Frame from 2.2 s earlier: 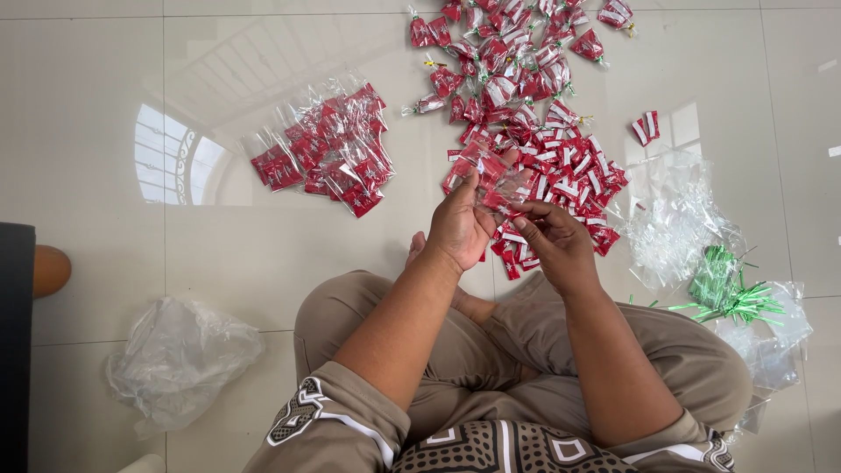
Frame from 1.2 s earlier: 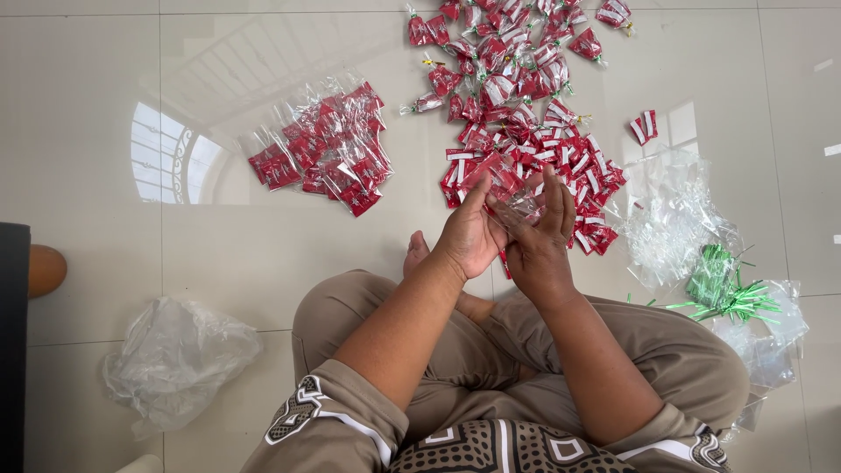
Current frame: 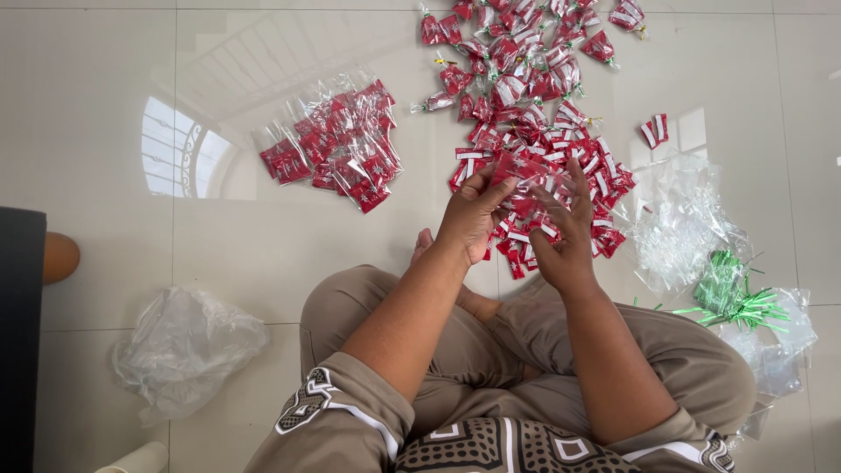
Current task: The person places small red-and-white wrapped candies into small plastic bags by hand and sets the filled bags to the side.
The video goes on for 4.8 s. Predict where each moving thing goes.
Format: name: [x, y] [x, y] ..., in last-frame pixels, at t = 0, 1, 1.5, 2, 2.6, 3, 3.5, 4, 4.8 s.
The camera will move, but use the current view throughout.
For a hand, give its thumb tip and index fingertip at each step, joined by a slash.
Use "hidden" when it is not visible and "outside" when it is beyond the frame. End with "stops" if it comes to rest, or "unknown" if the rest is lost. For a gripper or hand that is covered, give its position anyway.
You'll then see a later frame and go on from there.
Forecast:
clear plastic bag of red candies: [528, 183] [525, 182] [516, 199] [419, 167] [385, 160] stops
small clear plastic bag: hidden hidden hidden hidden hidden [641, 259] [685, 219] [505, 204] [514, 214]
left hand: [510, 182]/[503, 165] [506, 178]/[500, 174] [516, 189]/[501, 142] [419, 167]/[412, 161] [416, 162]/[400, 136] [423, 174]/[417, 151] [454, 185]/[452, 156] [500, 201]/[504, 200] [514, 221]/[522, 211]
right hand: [539, 226]/[528, 187] [536, 204]/[540, 198] [537, 211]/[538, 206] [560, 206]/[565, 180] [693, 251]/[704, 239] [650, 265]/[650, 245] [704, 222]/[717, 213] [518, 225]/[524, 196] [525, 228]/[525, 222]

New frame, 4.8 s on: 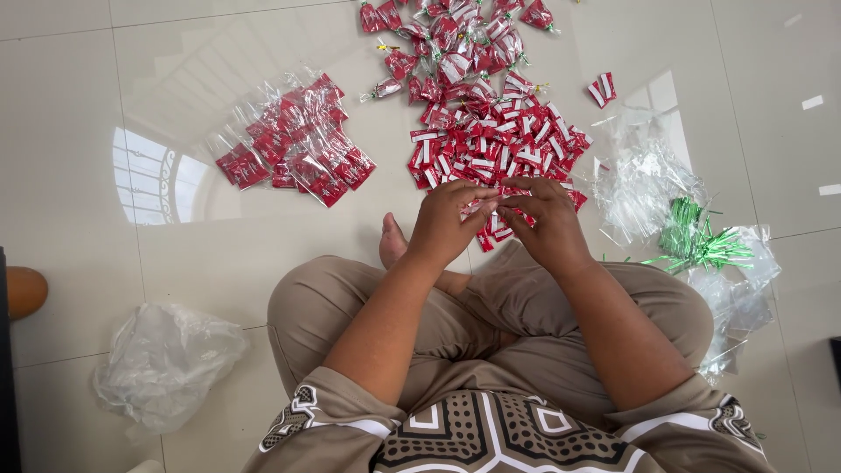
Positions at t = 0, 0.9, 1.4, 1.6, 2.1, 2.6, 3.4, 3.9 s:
small clear plastic bag: [489, 201] [477, 198] [473, 199] [479, 199] [473, 197] [414, 176] [420, 177] [426, 177]
red-and-white wrapped candy: hidden hidden hidden hidden hidden [522, 157] [509, 173] [489, 198]
left hand: [489, 208]/[495, 197] [436, 166]/[457, 142] [443, 167]/[460, 143] [444, 162]/[472, 149] [442, 160]/[459, 156] [373, 153]/[386, 148] [379, 153]/[394, 144] [386, 158]/[395, 150]
right hand: [501, 213]/[501, 208] [500, 224]/[480, 209] [472, 224]/[459, 210] [471, 227]/[477, 193] [466, 227]/[457, 205] [517, 155]/[509, 148] [516, 177]/[519, 152] [485, 197]/[491, 167]

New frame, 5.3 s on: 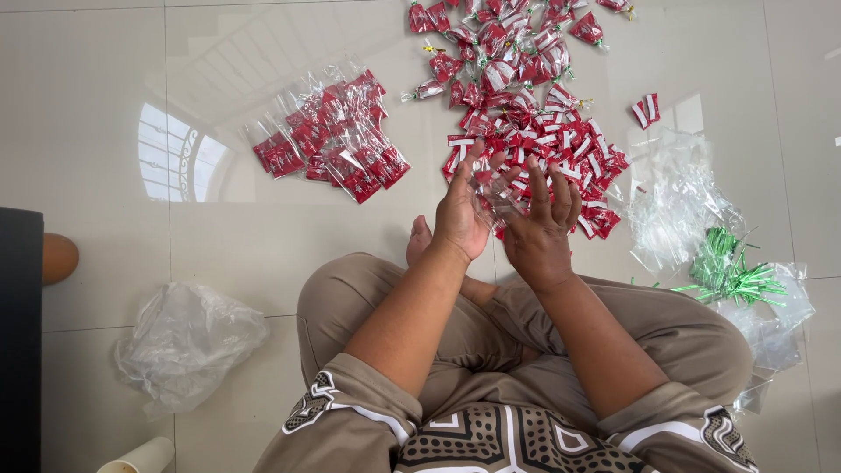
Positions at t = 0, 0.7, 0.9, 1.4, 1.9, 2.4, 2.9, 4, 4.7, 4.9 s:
small clear plastic bag: [494, 192] [490, 192] [480, 187] [475, 185] [469, 178] [467, 179] [469, 181] [489, 190] [501, 195] [497, 192]
red-and-white wrapped candy: [502, 201] [486, 179] [471, 175] [466, 173] [459, 166] [455, 171] [458, 173] [482, 171] [494, 176] [489, 172]
red-and-white wrapped candy: hidden hidden hidden hidden [536, 206] [509, 202] [504, 200] [489, 190] [498, 185] [495, 182]
left hand: [459, 161]/[477, 143] [454, 166]/[470, 146] [439, 164]/[452, 145] [438, 164]/[453, 144] [430, 158]/[444, 139] [429, 163]/[435, 144] [432, 163]/[438, 143] [465, 167]/[477, 146] [481, 168]/[492, 146] [474, 169]/[482, 143]
right hand: [510, 209]/[493, 201] [513, 214]/[495, 205] [529, 207]/[501, 185] [510, 227]/[514, 211] [539, 190]/[544, 175] [517, 199]/[521, 195] [515, 200]/[520, 196] [505, 224]/[490, 208] [505, 222]/[490, 196] [511, 221]/[493, 196]

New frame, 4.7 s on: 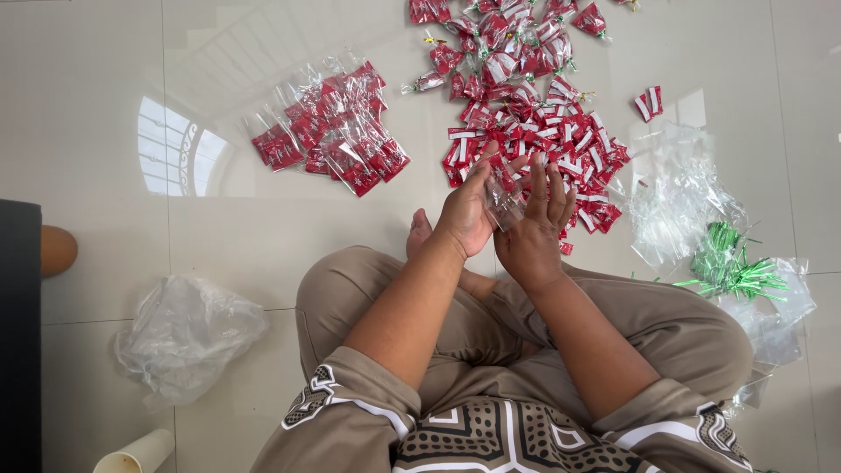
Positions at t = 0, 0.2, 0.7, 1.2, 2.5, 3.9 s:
small clear plastic bag: [503, 191] [500, 187] [455, 168] [463, 171] [479, 174] [495, 183]
red-and-white wrapped candy: [497, 171] [492, 168] [444, 160] [454, 161] [462, 158] [484, 165]
red-and-white wrapped candy: [501, 180] [497, 177] [454, 167] [461, 168] [472, 166] [489, 174]
left hand: [483, 163]/[495, 140] [477, 163]/[484, 138] [429, 157]/[428, 137] [434, 156]/[438, 136] [442, 153]/[448, 127] [452, 149]/[488, 139]
right hand: [507, 218]/[492, 192] [513, 217]/[495, 192] [575, 188]/[565, 157] [511, 221]/[508, 212] [507, 200]/[502, 187] [506, 220]/[478, 191]

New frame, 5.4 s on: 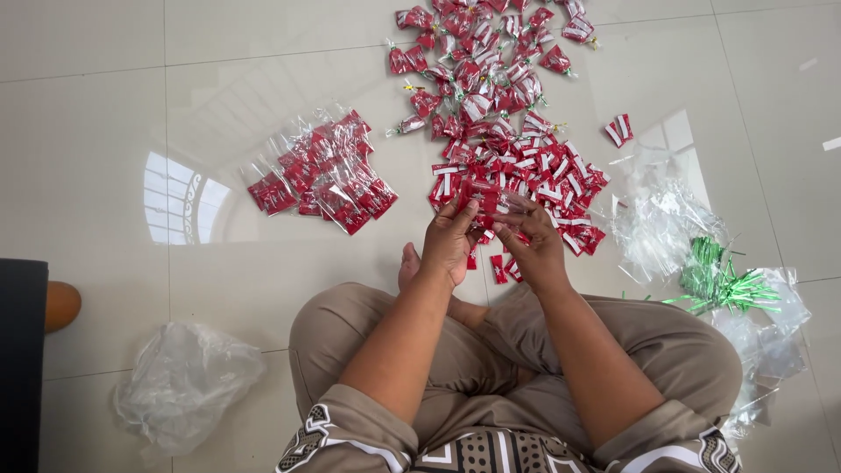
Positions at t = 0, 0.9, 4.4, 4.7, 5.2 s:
small clear plastic bag: hidden hidden [654, 218] [697, 210] [644, 244]
right hand: [493, 225]/[494, 214] [505, 218]/[507, 209] [663, 217]/[662, 209] [716, 217]/[713, 214] [664, 246]/[662, 232]

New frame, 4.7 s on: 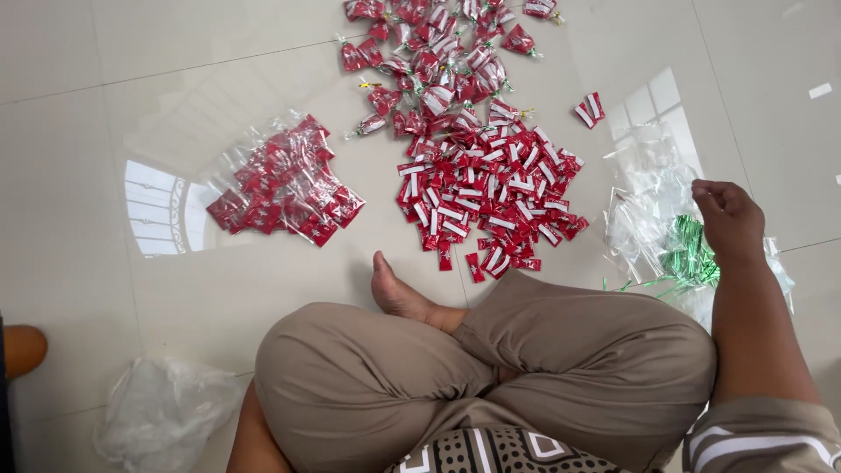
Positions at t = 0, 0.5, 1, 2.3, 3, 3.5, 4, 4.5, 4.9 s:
small clear plastic bag: [678, 191] [623, 232] [467, 240] [452, 235] [450, 231] [454, 225] [458, 237] [460, 241] [451, 241]
left hand: [290, 355]/[303, 357] [315, 290]/[336, 284] [459, 255]/[460, 246] [453, 237]/[452, 243] [423, 219]/[436, 208] [429, 209]/[442, 203] [434, 204]/[435, 180] [430, 201]/[438, 201] [420, 200]/[430, 201]
right hand: [697, 196]/[695, 193] [643, 233]/[641, 218] [473, 256]/[480, 228] [471, 264]/[463, 246] [473, 253]/[457, 250] [461, 250]/[463, 222] [461, 247]/[450, 226] [452, 256]/[448, 227] [443, 259]/[440, 231]

